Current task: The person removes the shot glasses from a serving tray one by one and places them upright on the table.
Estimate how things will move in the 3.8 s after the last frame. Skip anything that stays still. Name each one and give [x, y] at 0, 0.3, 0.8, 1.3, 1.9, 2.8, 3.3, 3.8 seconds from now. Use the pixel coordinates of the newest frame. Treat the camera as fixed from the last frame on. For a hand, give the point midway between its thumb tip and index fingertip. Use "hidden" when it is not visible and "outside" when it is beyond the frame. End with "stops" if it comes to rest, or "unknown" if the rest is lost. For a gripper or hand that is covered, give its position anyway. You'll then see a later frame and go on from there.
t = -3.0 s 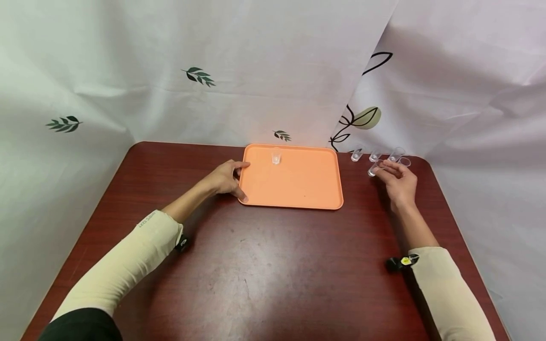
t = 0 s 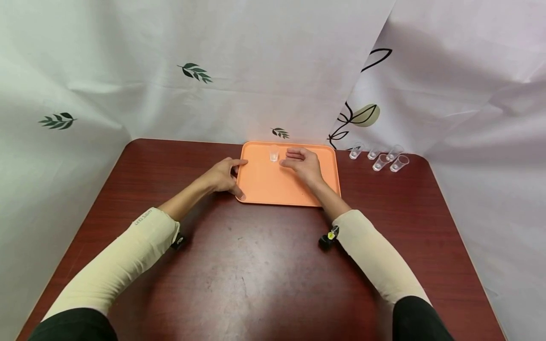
clear shot glass: [274, 155] [274, 155] [278, 153] [282, 161] [297, 168] [330, 172] [348, 169] [357, 165]
right hand: [280, 156] [272, 152] [268, 152] [274, 159] [292, 165] [328, 166] [347, 163] [356, 158]

